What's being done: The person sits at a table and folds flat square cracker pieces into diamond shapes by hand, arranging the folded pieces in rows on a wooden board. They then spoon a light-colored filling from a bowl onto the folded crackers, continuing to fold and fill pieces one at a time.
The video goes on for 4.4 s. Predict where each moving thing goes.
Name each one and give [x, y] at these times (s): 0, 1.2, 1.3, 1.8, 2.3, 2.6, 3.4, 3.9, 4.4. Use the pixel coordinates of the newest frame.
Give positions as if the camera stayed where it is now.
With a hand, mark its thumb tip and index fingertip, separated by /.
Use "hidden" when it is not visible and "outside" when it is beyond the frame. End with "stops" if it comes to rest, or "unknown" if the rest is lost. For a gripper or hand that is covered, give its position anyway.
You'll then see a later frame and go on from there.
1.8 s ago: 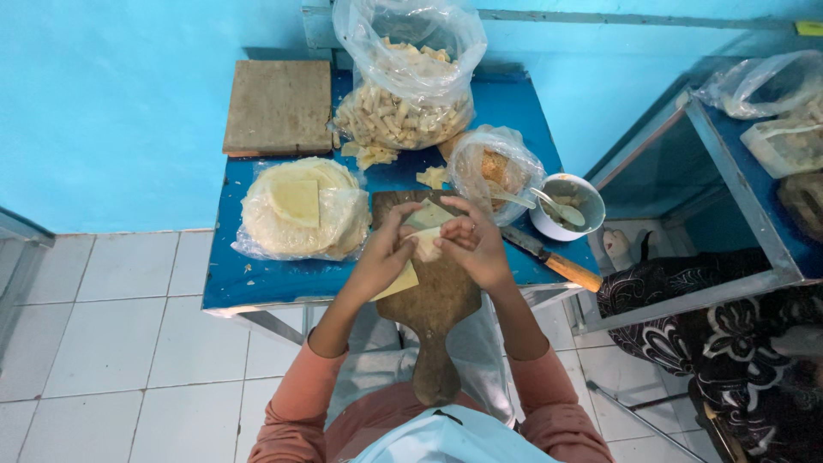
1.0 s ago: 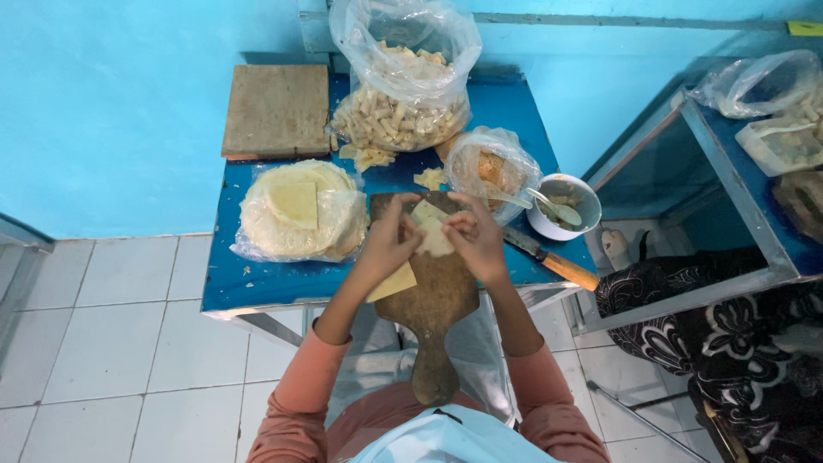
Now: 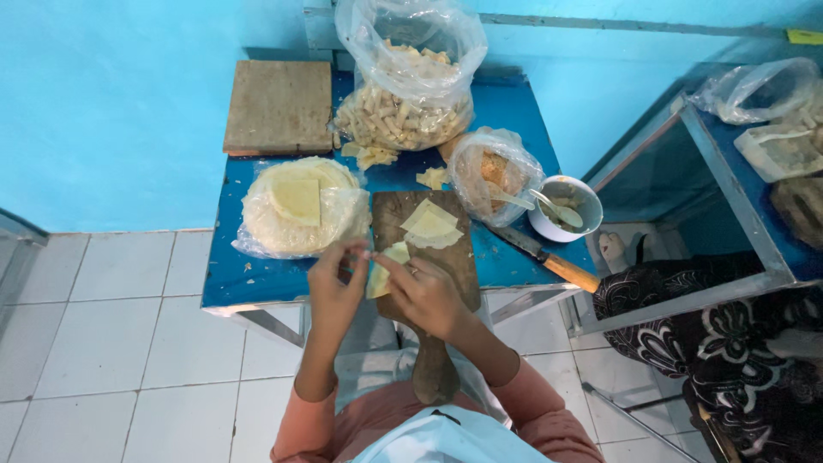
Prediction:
small stack of yellow wrapper pieces: [387, 269] [396, 264] [395, 267] [401, 277] [398, 286] [398, 286] [398, 286] [385, 273] [404, 281]
thin fan-shaped wrapper piece: hidden [435, 244] [446, 238] [471, 258] [447, 255] [434, 229] [434, 248] stops
left hand: [366, 257]/[364, 247] [375, 280]/[367, 282] [376, 277]/[366, 275] [399, 261]/[408, 242] [431, 256]/[429, 246] [408, 239]/[411, 236] [404, 251]/[406, 239] [375, 278]/[367, 279] [407, 295]/[395, 289]
right hand: [390, 285]/[378, 250] [455, 235]/[473, 202] [468, 234]/[486, 202] [482, 245]/[495, 211] [464, 242]/[470, 211] [458, 240]/[459, 221] [457, 258]/[453, 245] [393, 292]/[393, 254] [414, 287]/[425, 251]

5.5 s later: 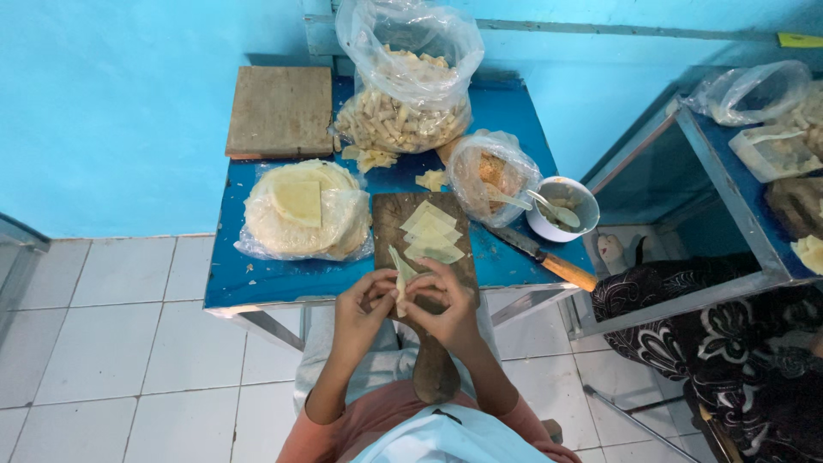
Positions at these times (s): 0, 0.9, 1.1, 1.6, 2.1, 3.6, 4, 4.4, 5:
small stack of yellow wrapper pieces: [403, 278] [401, 304] [394, 297] [372, 289] [404, 290] [391, 297] [406, 281] [410, 294] [372, 291]
thin fan-shaped wrapper piece: hidden [430, 300] [437, 289] [434, 235] [431, 246] [430, 266] stops
left hand: [396, 293]/[396, 274] [383, 307]/[393, 292] [371, 301]/[381, 286] [352, 293]/[361, 275] [404, 277]/[396, 250] [385, 289]/[373, 285] [404, 305]/[398, 285] [411, 302]/[400, 288] [358, 285]/[359, 278]
right hand: [405, 303]/[417, 260] [433, 294]/[440, 247] [447, 280]/[449, 239] [447, 243]/[450, 231] [444, 259]/[445, 227] [461, 284]/[451, 266] [416, 305]/[431, 264] [424, 300]/[439, 263] [455, 278]/[459, 266]

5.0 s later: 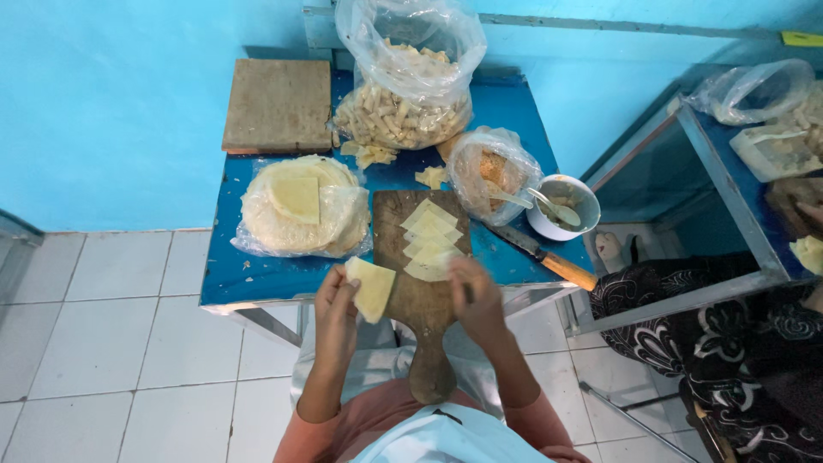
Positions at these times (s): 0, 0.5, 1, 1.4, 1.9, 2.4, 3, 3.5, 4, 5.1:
small stack of yellow wrapper pieces: [370, 288] [375, 288] [412, 288] [425, 304] [425, 302] [426, 312] [371, 287] [385, 287] [430, 312] [431, 308]
thin fan-shaped wrapper piece: [436, 264] [428, 280] [432, 271] stops
left hand: [356, 281]/[357, 274] [361, 283]/[362, 278] [411, 301]/[410, 293] [424, 312]/[417, 295] [418, 309]/[419, 303] [405, 305]/[407, 306] [346, 283]/[354, 282] [370, 288]/[374, 287] [423, 311]/[423, 308] [416, 313]/[414, 303]
right hand: [453, 275]/[457, 263] [429, 299]/[434, 284] [421, 313]/[441, 279] [433, 307]/[448, 277] [424, 320]/[448, 276] [445, 300]/[456, 270] [450, 293]/[444, 279] [434, 316]/[436, 293] [433, 313]/[446, 282] [432, 314]/[449, 277]

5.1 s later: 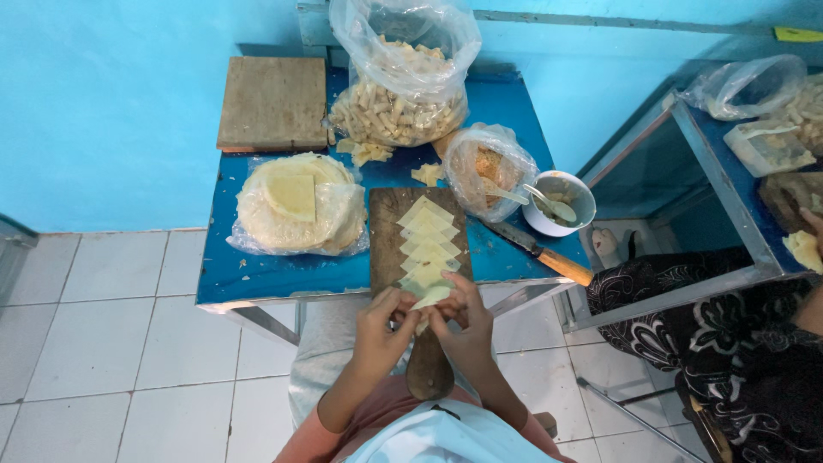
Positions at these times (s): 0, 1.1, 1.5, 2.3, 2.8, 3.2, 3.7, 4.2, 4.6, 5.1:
small stack of yellow wrapper pieces: [428, 305] [422, 320] [395, 295] [356, 283] [356, 285] [376, 294] [412, 321] [419, 320] [428, 321] [428, 313]
thin fan-shaped wrapper piece: hidden hidden [448, 292] [428, 289] [425, 304] [431, 304] [429, 294] stops
left hand: [414, 310]/[412, 301] [413, 312]/[409, 300] [364, 286]/[372, 292] [321, 285]/[329, 284] [323, 288]/[331, 285] [369, 292]/[355, 284] [416, 313]/[403, 296] [415, 316]/[408, 284] [410, 311]/[403, 283] [404, 312]/[394, 290]
right hand: [430, 311]/[446, 274] [432, 311]/[450, 275] [464, 290]/[479, 263] [424, 304]/[436, 280] [444, 299]/[457, 278] [456, 300]/[463, 266] [436, 325]/[440, 284] [439, 322]/[449, 277] [437, 312]/[452, 273] [484, 271]/[510, 249]

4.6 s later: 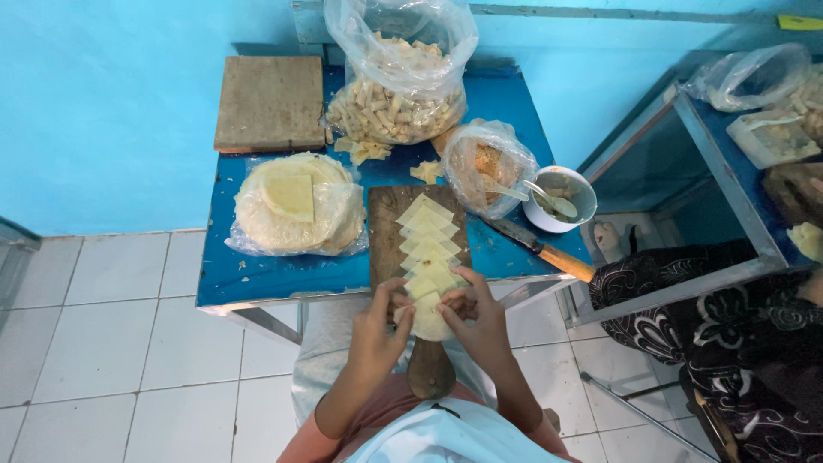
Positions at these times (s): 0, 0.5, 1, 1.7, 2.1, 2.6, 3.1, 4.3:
light blue bowl of filling: [559, 199] [559, 199] [555, 199] [440, 286] [430, 291] [426, 287] [439, 298] [424, 287]
small white spoon: [553, 201] [553, 201] [550, 202] [417, 316] [478, 282] [453, 266] [435, 329] [441, 274]
left hand: [412, 309]/[404, 282] [406, 311]/[395, 289] [414, 307]/[409, 288] [435, 326]/[403, 252] [426, 329]/[386, 253] [429, 329]/[379, 259] [438, 346]/[399, 266] [434, 331]/[378, 268]
right hand: [439, 309]/[453, 270] [485, 267]/[511, 245] [536, 225]/[609, 156] [432, 332]/[410, 298] [483, 288]/[488, 260] [478, 278]/[465, 258] [445, 305]/[440, 281] [452, 285]/[455, 238]

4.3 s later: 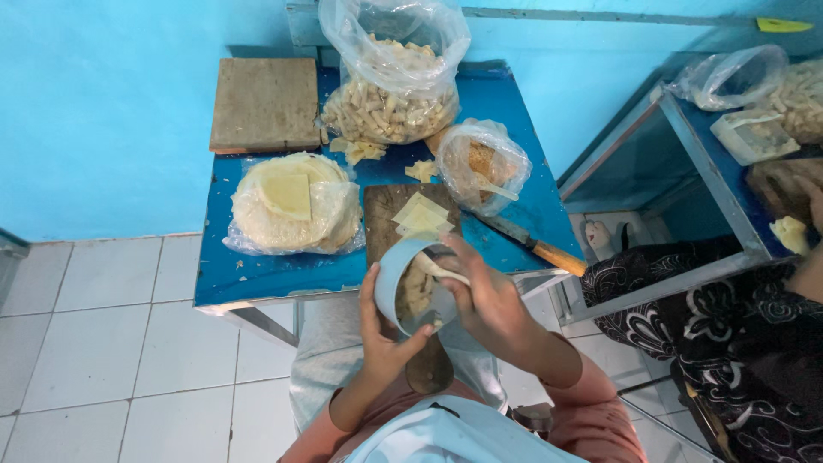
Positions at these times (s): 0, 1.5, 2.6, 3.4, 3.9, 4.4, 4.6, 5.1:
small white spoon: [437, 270] [411, 329] [417, 302] [420, 312] [405, 331] [410, 320] [408, 319] [411, 310]
left hand: [431, 328]/[374, 267] [414, 346]/[371, 268] [410, 362]/[368, 270] [408, 360]/[358, 273] [409, 361]/[356, 275] [419, 363]/[354, 286] [419, 367]/[356, 286] [414, 366]/[359, 279]
right hand: [447, 282]/[450, 235] [435, 332]/[400, 288] [437, 309]/[438, 249] [441, 315]/[439, 250] [425, 329]/[409, 278] [417, 324]/[427, 255] [414, 325]/[429, 265] [426, 314]/[423, 251]

